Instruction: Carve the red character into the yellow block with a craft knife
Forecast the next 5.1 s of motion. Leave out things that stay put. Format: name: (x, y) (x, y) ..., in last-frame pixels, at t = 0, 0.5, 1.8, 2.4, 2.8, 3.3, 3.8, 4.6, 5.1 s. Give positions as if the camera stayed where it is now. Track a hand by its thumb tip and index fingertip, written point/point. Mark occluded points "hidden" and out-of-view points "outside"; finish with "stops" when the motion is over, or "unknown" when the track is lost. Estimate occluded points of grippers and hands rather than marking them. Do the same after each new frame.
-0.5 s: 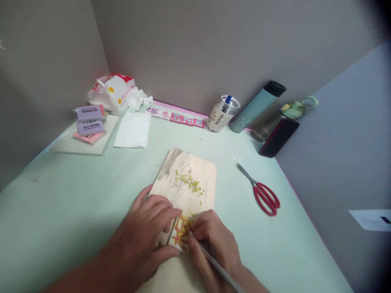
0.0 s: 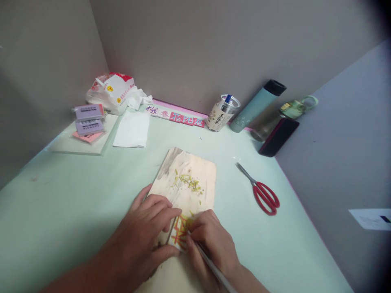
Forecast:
yellow carving block with red character: (181, 231) (182, 230) (188, 246) (186, 239) (189, 237) (188, 238) (184, 232) (186, 235) (209, 210)
silver craft knife: (211, 264) (201, 286) (244, 248) (205, 242) (201, 239) (200, 238) (204, 238) (246, 238) (237, 222)
left hand: (171, 240)/(180, 223) (170, 238)/(181, 220) (183, 229)/(187, 232) (183, 215)/(178, 226) (181, 217)/(176, 229) (176, 225)/(174, 235) (167, 212)/(166, 217) (169, 227)/(175, 203) (177, 215)/(174, 177)
right hand: (194, 235)/(191, 250) (183, 249)/(184, 262) (213, 220)/(207, 220) (180, 256)/(193, 232) (182, 246)/(193, 238) (180, 245)/(191, 236) (181, 249)/(194, 231) (222, 222)/(214, 212) (208, 223)/(219, 208)

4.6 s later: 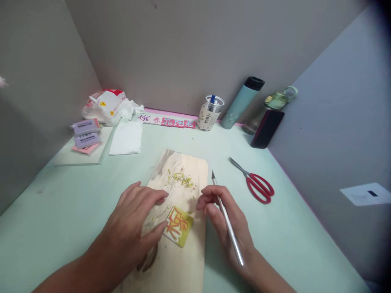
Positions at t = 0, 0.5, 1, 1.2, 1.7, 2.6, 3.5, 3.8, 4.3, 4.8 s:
yellow carving block with red character: (178, 226) (197, 201) (223, 178) (227, 177) (219, 191) (176, 214) (175, 215) (174, 214) (175, 218) (175, 219)
silver craft knife: (227, 220) (222, 209) (254, 199) (256, 197) (250, 214) (228, 219) (207, 235) (206, 235) (197, 237) (192, 237)
left hand: (163, 221)/(167, 199) (171, 210)/(165, 176) unknown
right hand: (204, 207)/(201, 201) (198, 213)/(205, 198) (225, 188)/(237, 182) (229, 187)/(239, 183) (220, 202)/(235, 194) (201, 202)/(196, 203) (192, 212)/(193, 224) (190, 212)/(191, 223) (188, 214)/(186, 230) (186, 219)/(185, 236)

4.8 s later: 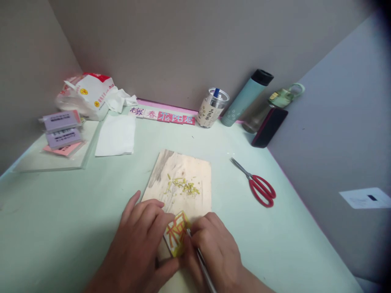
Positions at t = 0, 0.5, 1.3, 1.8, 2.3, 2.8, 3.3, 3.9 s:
silver craft knife: (201, 262) (199, 262) (230, 263) (225, 257) (234, 270) (222, 268) (221, 269) (217, 267)
left hand: (172, 250)/(175, 228) (175, 251)/(174, 228) (175, 252)/(175, 228) (177, 267)/(178, 213) (175, 262)/(164, 229) (169, 240)/(171, 211) (168, 238)/(168, 210) (159, 234)/(171, 210)
right hand: (192, 237)/(193, 262) (189, 246)/(190, 265) (200, 235)/(204, 253) (199, 232)/(196, 235) (201, 240)/(205, 253) (192, 245)/(200, 263) (191, 247)/(197, 266) (190, 250)/(197, 265)

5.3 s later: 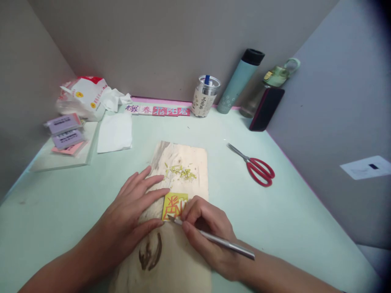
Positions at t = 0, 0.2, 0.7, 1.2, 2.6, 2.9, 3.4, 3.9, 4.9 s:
silver craft knife: (210, 237) (209, 239) (210, 236) (209, 240) (210, 242) (211, 242) (209, 245) (209, 246) (210, 241)
left hand: (162, 214)/(169, 193) (162, 214)/(169, 193) (162, 214)/(169, 193) (161, 214)/(169, 193) (162, 214)/(169, 193) (162, 214)/(169, 193) (161, 214)/(169, 193) (162, 215)/(169, 193) (160, 213)/(160, 211)
right hand: (186, 224)/(193, 234) (184, 226)/(193, 238) (186, 224)/(195, 236) (185, 229)/(195, 240) (186, 227)/(194, 239) (186, 229)/(193, 240) (185, 232)/(190, 242) (185, 232)/(191, 244) (186, 228)/(193, 239)

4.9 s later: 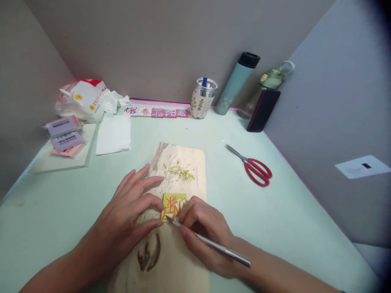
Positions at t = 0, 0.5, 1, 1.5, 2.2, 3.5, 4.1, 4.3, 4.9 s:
silver craft knife: (208, 241) (207, 245) (208, 240) (206, 244) (208, 243) (207, 244) (207, 250) (208, 241) (224, 211)
left hand: (159, 214)/(159, 212) (158, 211)/(162, 215) (158, 212)/(161, 215) (159, 212)/(161, 214) (157, 208)/(163, 218) (158, 210)/(155, 216) (158, 210)/(158, 215) (158, 210)/(158, 214) (154, 206)/(159, 216)
right hand: (184, 228)/(191, 239) (182, 233)/(189, 245) (184, 227)/(193, 239) (183, 231)/(188, 241) (184, 233)/(192, 243) (184, 232)/(191, 243) (182, 236)/(189, 249) (184, 230)/(192, 241) (196, 196)/(196, 200)

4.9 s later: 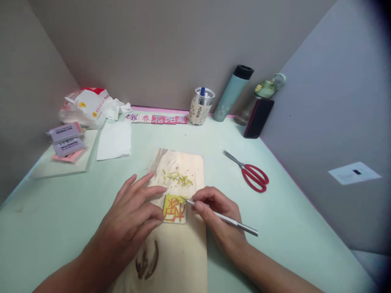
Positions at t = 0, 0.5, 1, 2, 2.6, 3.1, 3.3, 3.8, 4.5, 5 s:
yellow carving block with red character: (175, 209) (173, 210) (174, 209) (174, 212) (177, 225) (176, 222) stops
silver craft knife: (221, 216) (222, 206) (211, 214) (222, 216) (217, 222) (216, 218) (218, 221) (220, 221) (218, 223) (216, 224)
left hand: (153, 211)/(158, 222) (165, 221)/(168, 188) (161, 214)/(168, 191) (171, 228)/(166, 192) (161, 234)/(175, 202) (163, 227)/(169, 196) (164, 230)/(171, 201) (167, 231)/(170, 211) stops
right hand: (195, 202)/(195, 206) (196, 197)/(190, 197) (197, 198)/(186, 193) (201, 201)/(189, 195) (194, 212)/(188, 214) (190, 213)/(186, 217) (189, 213)/(191, 220) (192, 214)/(193, 222) (187, 213)/(190, 223) (185, 213)/(190, 225)

